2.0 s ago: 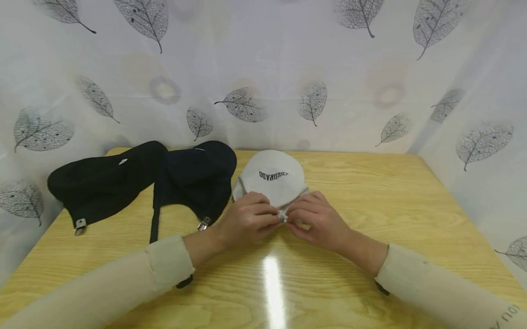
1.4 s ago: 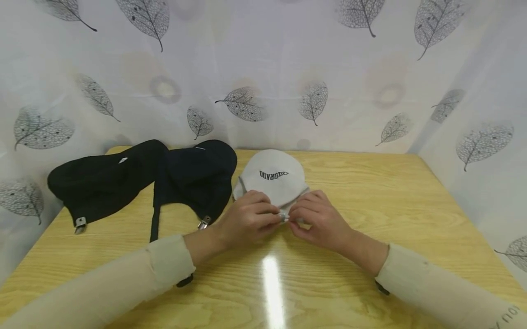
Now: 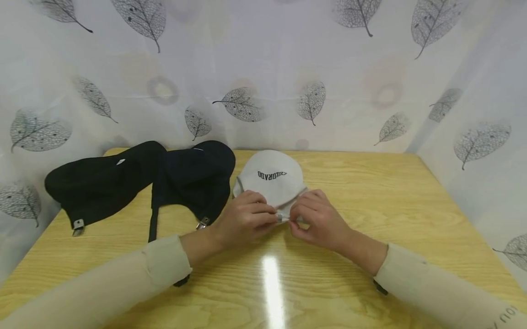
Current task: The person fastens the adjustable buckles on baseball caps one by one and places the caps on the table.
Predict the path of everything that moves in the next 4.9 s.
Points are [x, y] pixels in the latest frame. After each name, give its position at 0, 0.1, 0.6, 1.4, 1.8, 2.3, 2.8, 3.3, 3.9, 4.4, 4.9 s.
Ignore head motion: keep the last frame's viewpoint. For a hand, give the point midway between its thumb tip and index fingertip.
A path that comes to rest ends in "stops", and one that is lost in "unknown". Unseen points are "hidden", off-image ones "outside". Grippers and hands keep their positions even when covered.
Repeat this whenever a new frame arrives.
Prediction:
left hand: [277, 222] [277, 220] [276, 219] [282, 216] [281, 219] [266, 219] [263, 219] [265, 213] [269, 216] [278, 225] [279, 223]
right hand: [291, 222] [292, 221] [290, 221] [282, 225] [282, 224] [286, 224] [286, 224] [283, 224] [285, 221] [283, 226] [280, 228]

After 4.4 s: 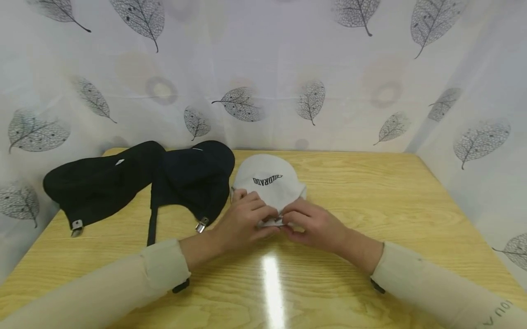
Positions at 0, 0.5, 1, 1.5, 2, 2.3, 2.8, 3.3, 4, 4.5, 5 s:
left hand: [278, 225] [279, 223] [276, 221] [273, 221] [275, 221] [278, 223] [279, 222] [282, 222] [280, 221] [267, 222] [260, 224]

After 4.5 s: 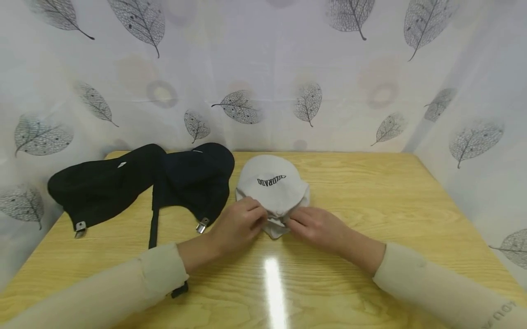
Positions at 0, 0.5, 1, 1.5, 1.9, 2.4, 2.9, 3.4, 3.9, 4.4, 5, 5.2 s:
white cap with Colorado lettering: [273, 190] [272, 192] [276, 188] [284, 187] [315, 187] [341, 185] [368, 183] [395, 181] [402, 181] stops
navy blue baseball cap: [194, 180] [194, 180] [194, 180] [194, 180] [194, 180] [194, 180] [194, 180] [195, 180] [195, 180] [201, 180] [222, 178] [232, 178]
left hand: [266, 222] [259, 223] [263, 224] [256, 227] [211, 215] [183, 208] [166, 205] [159, 210] [162, 216] [173, 215] [202, 215] [212, 216]
right hand: [287, 222] [283, 232] [285, 228] [298, 224] [337, 223] [359, 222] [383, 221] [409, 217] [413, 214] [394, 213] [343, 207] [329, 209]

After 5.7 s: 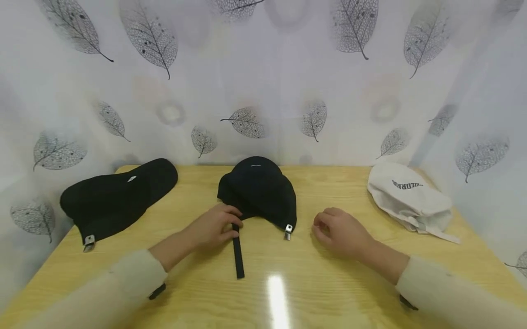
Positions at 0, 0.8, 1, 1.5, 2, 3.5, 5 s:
left hand: [238, 228] [250, 235] [256, 249] [261, 250] [257, 237] [262, 232] [261, 228]
right hand: [314, 225] [295, 230] [293, 231] [292, 235] [293, 235] [289, 228] [281, 224]

